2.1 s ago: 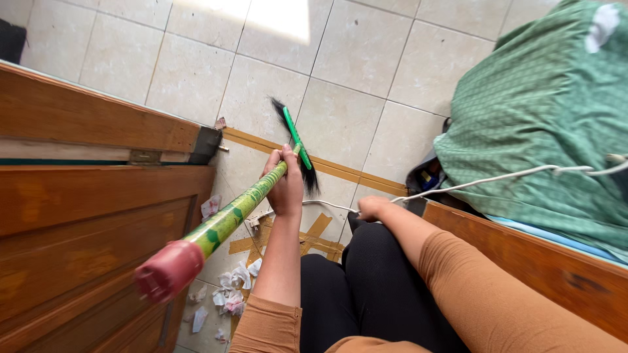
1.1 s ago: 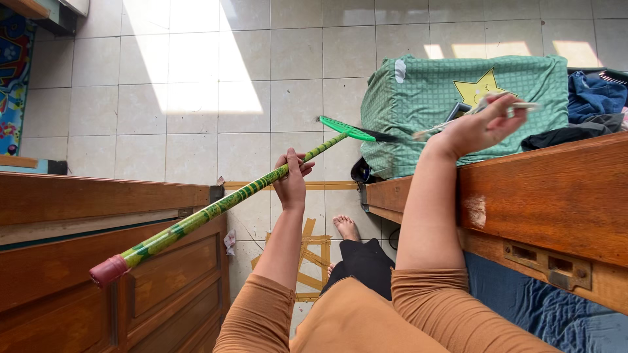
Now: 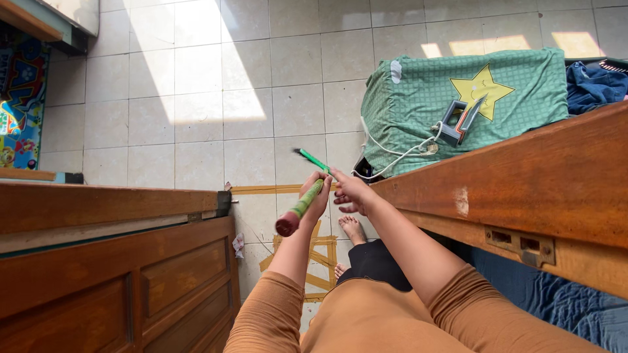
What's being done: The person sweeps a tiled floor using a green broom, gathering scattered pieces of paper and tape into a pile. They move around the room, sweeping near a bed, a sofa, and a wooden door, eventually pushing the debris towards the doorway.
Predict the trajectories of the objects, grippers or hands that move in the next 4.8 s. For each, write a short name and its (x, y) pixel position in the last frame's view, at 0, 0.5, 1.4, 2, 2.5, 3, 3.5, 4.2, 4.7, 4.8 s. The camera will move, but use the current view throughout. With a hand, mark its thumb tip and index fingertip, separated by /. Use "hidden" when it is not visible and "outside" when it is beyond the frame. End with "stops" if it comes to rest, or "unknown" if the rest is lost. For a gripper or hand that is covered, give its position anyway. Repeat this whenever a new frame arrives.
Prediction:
green broom: (314, 190) (345, 256) (350, 221) outside (325, 269) outside outside outside outside outside
small crumpled white paper: (283, 274) (283, 274) (283, 274) (283, 274) (269, 266) (231, 174) stops
left hand: (329, 178)/(326, 177) (335, 269)/(338, 245) (338, 322)/(328, 305) outside outside outside outside outside outside outside
right hand: (332, 172)/(335, 188) (350, 265)/(355, 273) (378, 238)/(382, 237) (396, 352)/(403, 351) (347, 260)/(352, 259) outside outside outside outside (280, 348)/(279, 348)

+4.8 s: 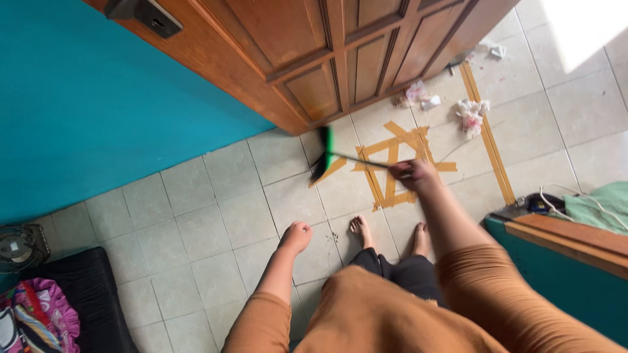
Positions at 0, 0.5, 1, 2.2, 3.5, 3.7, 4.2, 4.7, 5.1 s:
green broom: (361, 161) (467, 157) (439, 221) (470, 230) (397, 200) (463, 180) (304, 211) (198, 177) (247, 163)
left hand: (309, 228)/(307, 229) (337, 221)/(334, 222) (373, 230)/(367, 229) (385, 261)/(378, 258) (283, 266)/(280, 264) (273, 266)/(270, 263) (244, 231)/(244, 227) (193, 200)/(190, 197) (165, 139)/(159, 123)
right hand: (394, 164)/(397, 163) (485, 202)/(479, 211) (469, 241)/(473, 249) (508, 243)/(514, 249) (434, 221)/(434, 223) (446, 209)/(445, 212) (335, 229)/(335, 235) (216, 180)/(217, 182) (274, 175)/(273, 178)

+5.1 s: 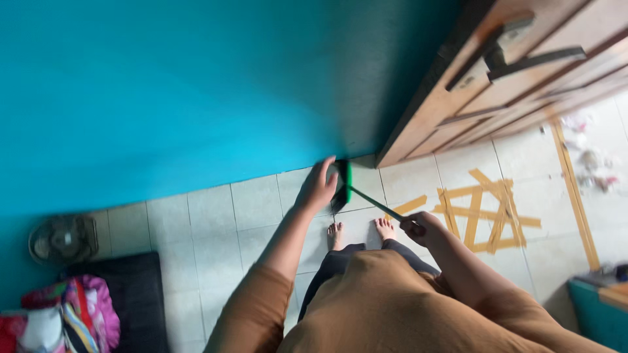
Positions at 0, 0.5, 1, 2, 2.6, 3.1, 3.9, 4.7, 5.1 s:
green broom: (376, 203) (363, 226) (393, 245) (460, 255) (537, 159) (474, 197) (481, 185) (442, 249) (512, 173)
wooden paneled door: (510, 93) (482, 105) (538, 119) outside stops
left hand: (336, 175)/(333, 159) (414, 125)/(416, 92) (467, 184)/(453, 160) (467, 236)/(480, 213) (410, 183)/(411, 165) (422, 176)/(420, 160) (380, 183)/(378, 169) (376, 190)/(377, 178) (392, 192)/(394, 179)
right hand: (405, 219)/(404, 222) (377, 257)/(383, 258) (398, 266)/(400, 273) (448, 280)/(445, 285) (519, 161)/(516, 165) (447, 239)/(451, 240) (453, 208)/(459, 208) (449, 308)/(453, 298) (499, 203)/(506, 204)

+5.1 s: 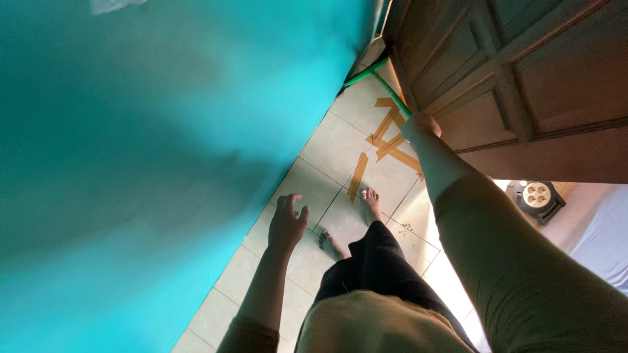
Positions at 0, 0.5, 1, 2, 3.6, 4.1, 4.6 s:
green broom: (391, 93) (423, 209) (356, 216) (503, 269) (392, 268) (461, 230) outside
wooden paneled door: (505, 69) (505, 69) (505, 69) (516, 74) (298, 79) (277, 63) (285, 63)
left hand: (307, 208)/(300, 195) (316, 216)/(310, 203) (317, 232)/(312, 219) (585, 215)/(600, 210) (298, 193)/(301, 179) (311, 208)/(309, 186) (330, 227)/(330, 206)
right hand: (403, 124)/(409, 119) (449, 264)/(451, 268) (403, 260)/(400, 246) (548, 317)/(542, 309) (429, 285)/(438, 294) (461, 313)/(463, 298) outside

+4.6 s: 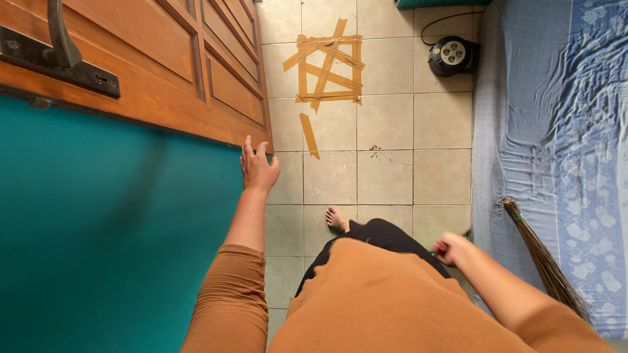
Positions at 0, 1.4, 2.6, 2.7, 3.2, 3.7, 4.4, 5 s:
green broom: (465, 236) (388, 93) (417, 57) (377, 20) outside (379, 4) outside outside
wooden paneled door: (167, 64) (163, 34) stops
left hand: (276, 159)/(265, 143) (333, 104)/(325, 95) (336, 53)/(329, 46) (326, 44)/(320, 38) outside outside outside outside
right hand: (434, 246)/(443, 240) (344, 109)/(352, 104) (370, 54)/(380, 50) (341, 39)/(348, 32) (374, 9)/(385, 5) (342, 27)/(345, 19) outside outside

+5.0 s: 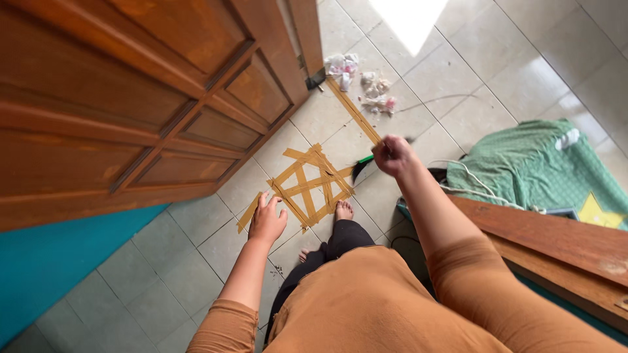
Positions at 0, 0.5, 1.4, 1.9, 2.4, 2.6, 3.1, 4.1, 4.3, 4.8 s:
green broom: (371, 158) (319, 239) (326, 258) (378, 162) (234, 286) (185, 302) (301, 172) (326, 142) (370, 106) (353, 118)
left hand: (283, 210)/(279, 200) (275, 282)/(268, 273) (295, 327)/(289, 323) (281, 279)/(278, 278) (222, 280)/(221, 276) (204, 281)/(204, 278) (209, 259)/(210, 254) (275, 189)/(274, 186) (294, 167)/(292, 165) (309, 153)/(306, 150)
right hand: (381, 140)/(390, 144) (330, 296)/(335, 305) (361, 243)/(366, 246) (392, 191)/(392, 196) (261, 283)/(263, 285) (226, 291)/(229, 292) (338, 175)/(339, 178) (362, 149)/(359, 147) (407, 109)/(408, 113) (387, 130)/(389, 133)

